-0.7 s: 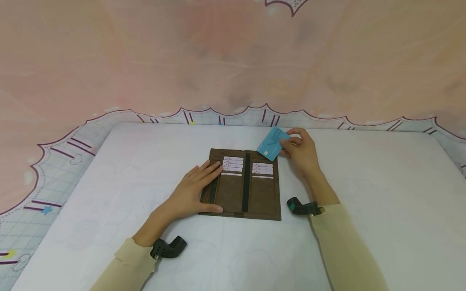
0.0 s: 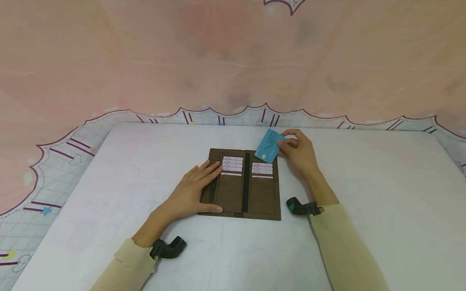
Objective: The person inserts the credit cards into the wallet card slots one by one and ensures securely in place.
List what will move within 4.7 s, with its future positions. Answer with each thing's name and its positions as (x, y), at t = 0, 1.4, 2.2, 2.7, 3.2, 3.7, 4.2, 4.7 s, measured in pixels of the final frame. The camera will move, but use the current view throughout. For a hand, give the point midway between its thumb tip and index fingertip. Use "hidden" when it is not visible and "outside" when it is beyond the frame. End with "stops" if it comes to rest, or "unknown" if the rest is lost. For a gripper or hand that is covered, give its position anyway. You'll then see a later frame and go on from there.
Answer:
blue credit card: (269, 146) (264, 151) (263, 152) (262, 154) stops
right hand: (275, 138) (268, 142) (266, 146) (265, 148) stops

